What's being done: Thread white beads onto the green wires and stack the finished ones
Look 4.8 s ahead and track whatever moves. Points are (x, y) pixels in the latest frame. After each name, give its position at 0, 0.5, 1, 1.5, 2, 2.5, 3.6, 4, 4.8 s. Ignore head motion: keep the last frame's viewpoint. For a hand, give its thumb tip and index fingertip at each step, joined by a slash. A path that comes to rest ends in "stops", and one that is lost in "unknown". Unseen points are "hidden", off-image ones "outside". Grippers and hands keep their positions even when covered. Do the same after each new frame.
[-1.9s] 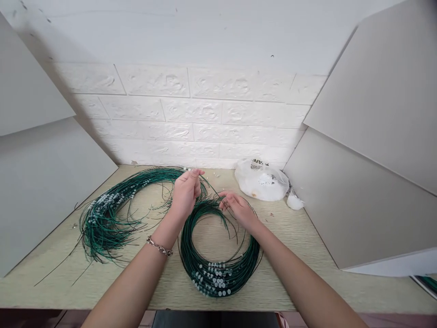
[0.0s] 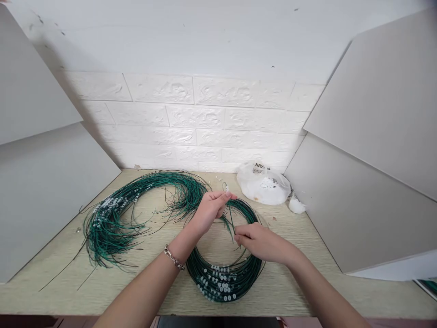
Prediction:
green wire with white beads: (229, 202) (235, 192) (238, 183) (235, 192) (237, 198) (237, 194) (231, 195) (231, 196) (224, 202)
left hand: (230, 192)/(235, 200) (240, 202)/(243, 211) (228, 192)/(230, 203) (223, 187)/(226, 196) (219, 185)/(225, 191) (231, 194)/(228, 203) (219, 185)/(219, 192) (215, 184)/(215, 188) (202, 177)/(202, 183)
right hand: (238, 239)/(244, 250) (237, 184)/(228, 191) (230, 197)/(230, 206) (226, 200)/(223, 205) (225, 202)/(221, 201) (227, 197)/(230, 204) (223, 203)/(223, 210) (226, 201)/(226, 209) (231, 210)/(234, 217)

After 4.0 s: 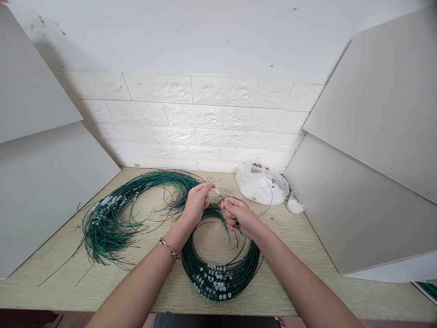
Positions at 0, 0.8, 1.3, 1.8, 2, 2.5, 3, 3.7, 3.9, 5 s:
green wire with white beads: (229, 196) (222, 202) (223, 204) (223, 202) (224, 203) (228, 200) (233, 201) (232, 201) (231, 201) (232, 212)
left hand: (213, 183)/(213, 188) (200, 177)/(200, 182) (207, 181)/(206, 190) (210, 182)/(208, 193) (211, 183)/(210, 193) (216, 184)/(217, 191) (231, 195)/(228, 202) (233, 198)/(228, 205) (232, 196)/(228, 203) (223, 191)/(221, 197)
right hand: (223, 201)/(223, 209) (228, 209)/(231, 216) (224, 198)/(221, 202) (223, 203)/(224, 209) (224, 203)/(224, 208) (227, 201)/(227, 207) (232, 197)/(230, 199) (232, 197)/(230, 196) (231, 197)/(229, 197) (223, 201)/(219, 203)

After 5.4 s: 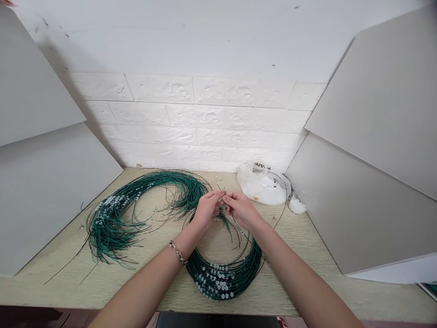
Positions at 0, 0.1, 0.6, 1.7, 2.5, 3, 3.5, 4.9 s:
right hand: (223, 196)/(224, 200) (226, 194)/(228, 198) (230, 200)/(232, 203) (233, 199)/(236, 203) (231, 203)/(237, 207) stops

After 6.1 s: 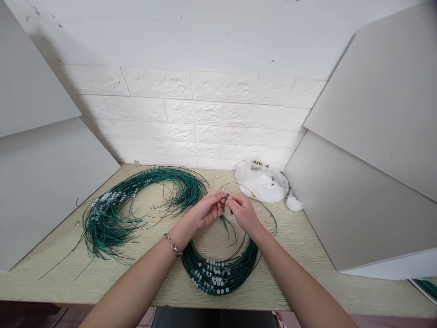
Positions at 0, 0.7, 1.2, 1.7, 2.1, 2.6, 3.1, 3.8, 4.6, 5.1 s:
green wire with white beads: (247, 188) (247, 188) (247, 187) (241, 185) (223, 199) (216, 202) (222, 195) (226, 188) (178, 174) (157, 171)
left hand: (224, 194)/(224, 197) (225, 195)/(225, 198) (225, 192)/(225, 197) (222, 189)/(224, 192) (208, 180)/(209, 182) (191, 174)/(192, 176) (205, 189)/(212, 175) (221, 194)/(222, 194) (103, 177)/(105, 175) (101, 202)/(105, 187)
right hand: (227, 202)/(232, 209) (226, 201)/(230, 209) (225, 195)/(224, 198) (227, 199)/(227, 203) (226, 204)/(225, 207) (221, 205)/(223, 208) (227, 196)/(229, 200) (235, 188)/(233, 191) (250, 184)/(243, 182) (212, 182)/(209, 184)

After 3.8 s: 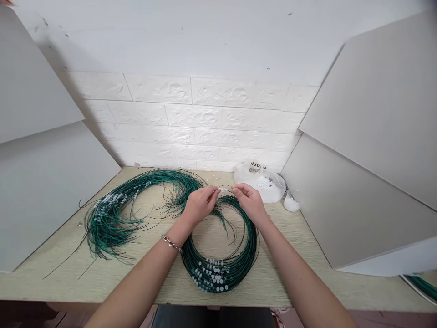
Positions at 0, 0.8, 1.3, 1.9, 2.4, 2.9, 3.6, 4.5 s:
green wire with white beads: (225, 190) (179, 176) (158, 172) (141, 173) hidden hidden hidden hidden
green wire with white beads: hidden hidden hidden hidden (207, 266) (211, 204) (218, 200) (227, 189)
left hand: (220, 195)/(221, 195) (107, 178)/(109, 177) (104, 203)/(109, 189) (98, 197)/(97, 185) (220, 195)/(223, 194) (196, 182)/(199, 189) (213, 189)/(218, 192) (221, 197)/(229, 197)
right hand: (233, 189)/(232, 192) (248, 185)/(242, 183) (211, 183)/(209, 186) (185, 173)/(187, 169) (207, 273)/(213, 265) (219, 209)/(220, 216) (222, 205)/(224, 209) (236, 194)/(232, 199)

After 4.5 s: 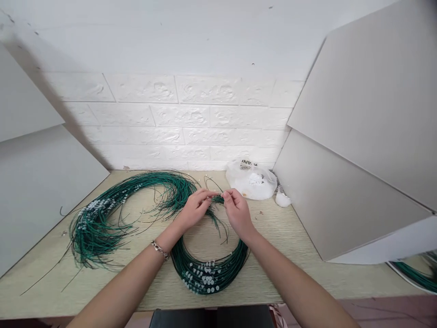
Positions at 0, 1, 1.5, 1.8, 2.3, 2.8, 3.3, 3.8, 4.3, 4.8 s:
green wire with white beads: (217, 189) (224, 192) (217, 192) (216, 197) (214, 199) (211, 197) (195, 186) (192, 185) (180, 184) (175, 184)
left hand: (212, 197)/(220, 196) (256, 179)/(256, 181) (209, 200)/(210, 197) (210, 206)/(214, 203) (219, 204)/(223, 206) (215, 200)/(216, 204) (191, 182)/(191, 187) (192, 182)/(193, 186) (180, 180)/(181, 185) (175, 181)/(176, 187)
right hand: (226, 193)/(223, 198) (231, 197)/(227, 197) (223, 194)/(220, 200) (221, 195)/(218, 200) (216, 202)/(216, 189) (232, 185)/(226, 184) (252, 229)/(249, 226) (256, 193)/(254, 194) (218, 191)/(217, 195) (201, 178)/(202, 179)

